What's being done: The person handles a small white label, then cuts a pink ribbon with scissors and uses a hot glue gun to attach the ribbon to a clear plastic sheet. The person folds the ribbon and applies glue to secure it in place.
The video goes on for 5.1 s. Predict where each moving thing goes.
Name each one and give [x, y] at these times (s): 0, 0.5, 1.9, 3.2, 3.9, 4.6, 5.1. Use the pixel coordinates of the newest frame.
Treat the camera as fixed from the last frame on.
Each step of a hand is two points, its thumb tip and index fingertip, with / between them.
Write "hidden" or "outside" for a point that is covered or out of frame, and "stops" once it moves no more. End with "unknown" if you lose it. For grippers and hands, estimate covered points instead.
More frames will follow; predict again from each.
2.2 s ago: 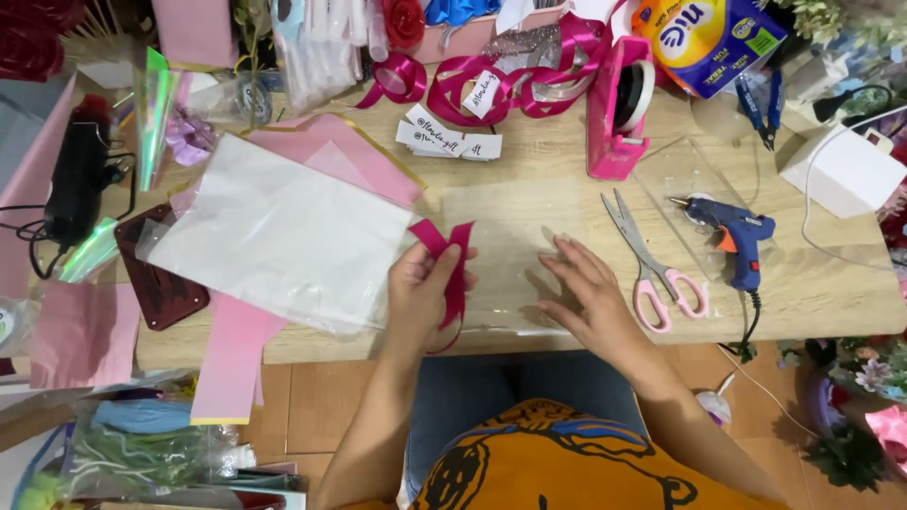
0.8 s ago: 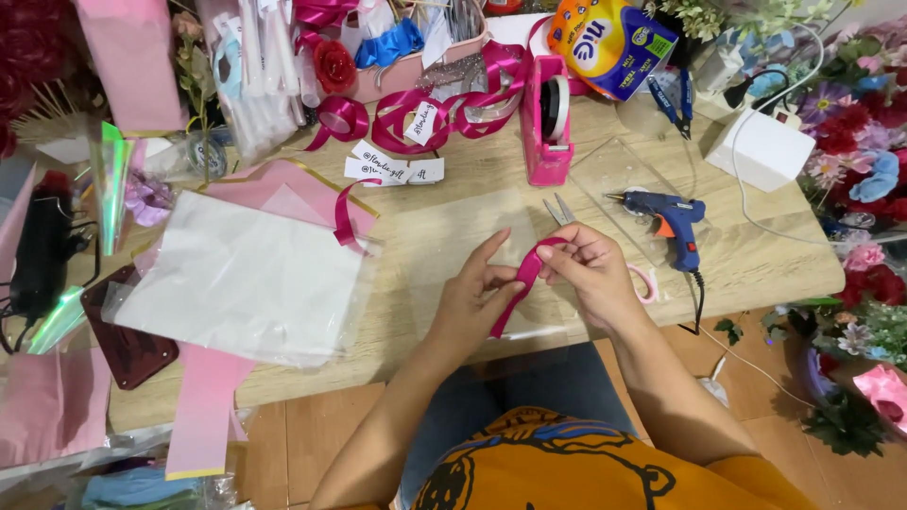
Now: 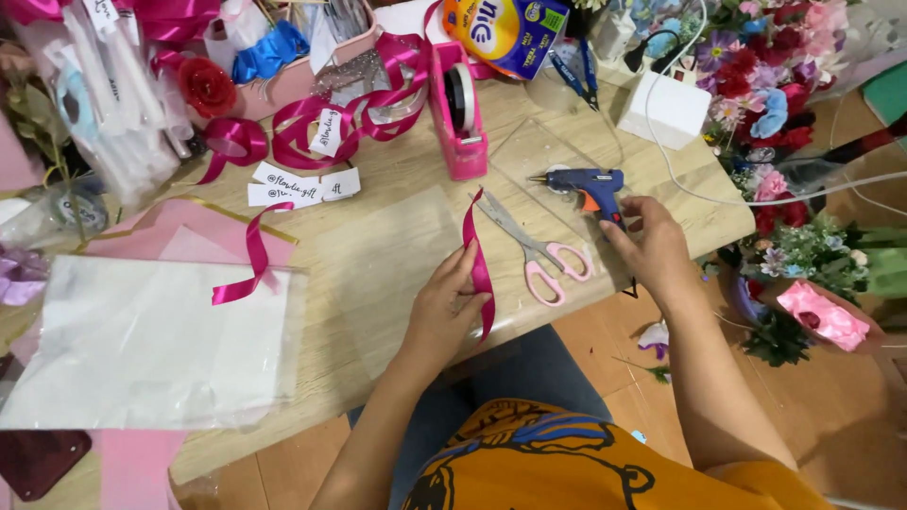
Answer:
short pink ribbon strip: [478, 262] [493, 267] stops
blue hot glue gun: [592, 187] [590, 188] [522, 190] [511, 190] [513, 191] [496, 206] [563, 163]
left hand: [486, 296]/[473, 239] [494, 285]/[486, 237] [502, 297]/[476, 231] stops
right hand: [603, 224]/[626, 206] [601, 215]/[599, 215] [521, 209]/[531, 221] [511, 209]/[532, 214] [516, 212]/[542, 212] [498, 229]/[520, 215] [564, 181]/[559, 195]

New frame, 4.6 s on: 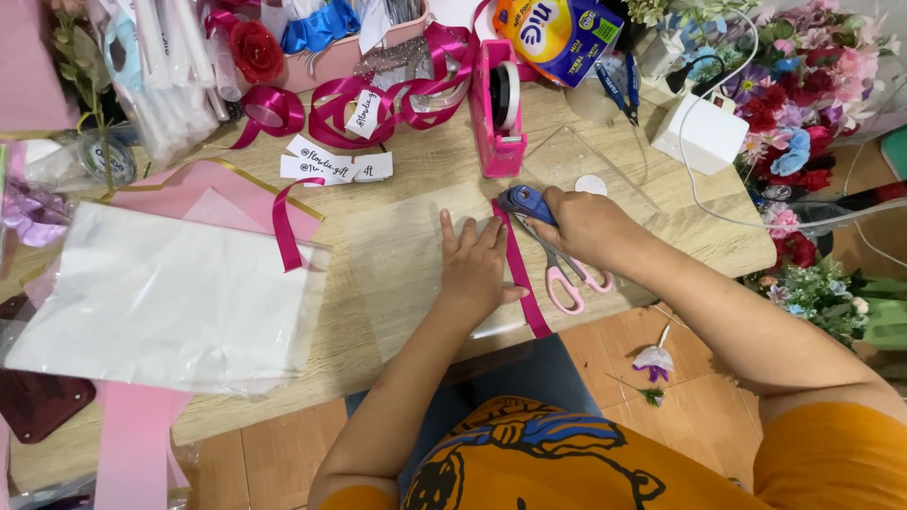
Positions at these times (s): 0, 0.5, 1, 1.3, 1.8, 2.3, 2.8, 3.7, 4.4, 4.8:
short pink ribbon strip: [519, 268] [518, 264] [515, 258] [513, 254] stops
blue hot glue gun: [529, 204] [605, 170] [604, 299] [601, 308] [602, 311] [602, 310] [600, 312] [601, 303] [669, 217] [647, 208]
left hand: [524, 294]/[501, 230] [525, 293]/[503, 228] [529, 301]/[497, 221] [533, 301]/[494, 220] stops
right hand: [529, 227]/[551, 215] [602, 187]/[595, 199] [611, 322]/[625, 346] [612, 336]/[623, 345] [613, 338]/[629, 345] [612, 338]/[626, 341] [606, 332]/[627, 334] [613, 324]/[651, 346] [672, 223]/[675, 238] [642, 218]/[657, 228]

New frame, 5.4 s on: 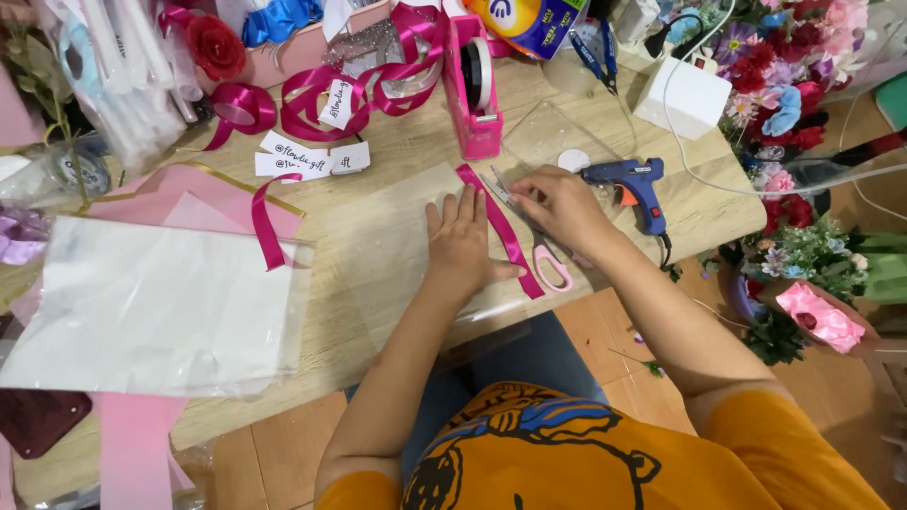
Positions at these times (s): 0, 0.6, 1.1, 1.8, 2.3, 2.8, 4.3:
short pink ribbon strip: [500, 229] [507, 233] [483, 212] [495, 258] [524, 312] [469, 303] [356, 132]
left hand: [521, 276]/[479, 197] [524, 277]/[481, 196] [436, 232]/[424, 236] [464, 285]/[484, 270] [480, 339]/[487, 322] [430, 332]/[426, 323] [357, 185]/[347, 161]
right hand: [512, 200]/[513, 194] [481, 188]/[478, 180] [497, 170]/[492, 158] [528, 229]/[517, 210] [556, 306]/[548, 312] [527, 287]/[499, 265] [397, 161]/[399, 153]

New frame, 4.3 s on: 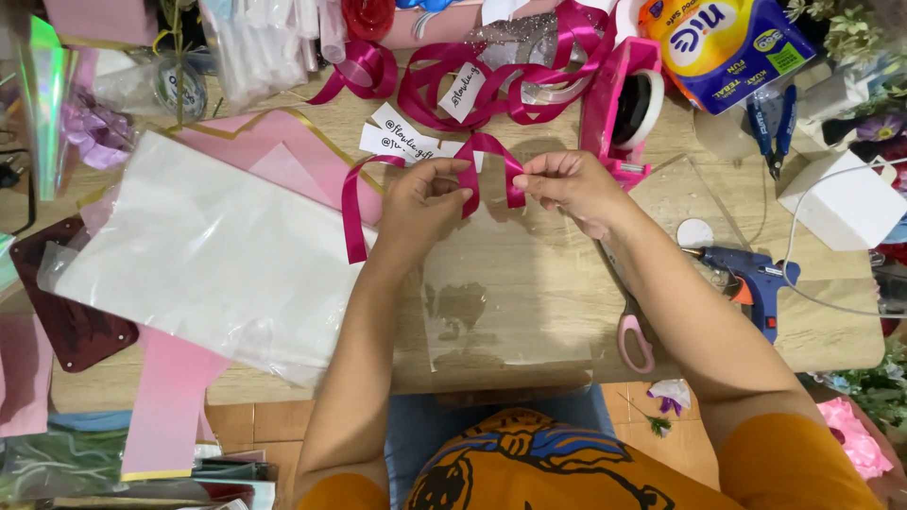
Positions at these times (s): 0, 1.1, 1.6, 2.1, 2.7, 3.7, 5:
left hand: [469, 203]/[467, 173] [457, 196]/[459, 156] [458, 202]/[458, 162] [464, 203]/[464, 159] [463, 207]/[463, 160] [462, 211]/[460, 160] [489, 245]/[472, 211]
right hand: [517, 186]/[521, 176] [515, 180]/[518, 175] [498, 190]/[505, 182] [497, 188]/[502, 181] [495, 194]/[499, 186] [518, 176]/[526, 168] [519, 221]/[497, 205]

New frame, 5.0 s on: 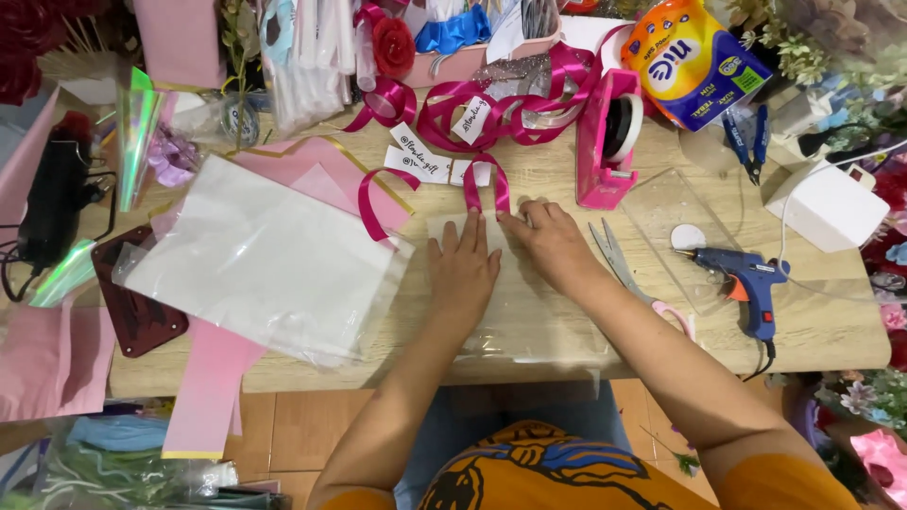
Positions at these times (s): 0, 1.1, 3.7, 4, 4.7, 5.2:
long white glue stick: hidden hidden hidden [783, 60] [626, 316] [685, 336]
clear plastic sheet: [510, 305] [521, 322] [507, 293] stops
left hand: [496, 249]/[481, 221] [499, 250]/[478, 210] [509, 312]/[495, 282] [493, 304]/[487, 310] [491, 297]/[491, 293] [664, 361]/[658, 304]

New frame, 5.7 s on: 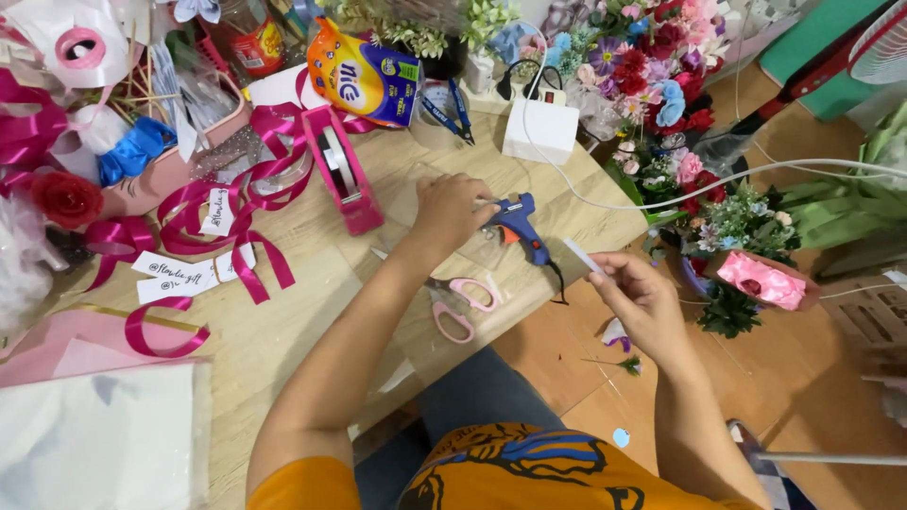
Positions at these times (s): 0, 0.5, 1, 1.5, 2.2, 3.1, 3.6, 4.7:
blue hot glue gun: [516, 218] [505, 221] [505, 217] [496, 199] [501, 206] [496, 213] [471, 212] [464, 213]
long white glue stick: [602, 276] [572, 256] [586, 278] [661, 256] [649, 267] [608, 257] [592, 221] [577, 204]
left hand: [496, 207]/[490, 199] [531, 246]/[520, 250] [546, 253]/[511, 235] [529, 240]/[492, 211] [531, 247]/[496, 220] [515, 250]/[491, 225] [511, 254]/[488, 247] [490, 248]/[479, 242]
right hand: [592, 278]/[590, 259] [536, 260]/[547, 231] [550, 279]/[557, 240] [585, 235]/[573, 211] [591, 246]/[574, 223] [565, 235]/[545, 232] [529, 211]/[521, 201] [511, 207]/[507, 204]

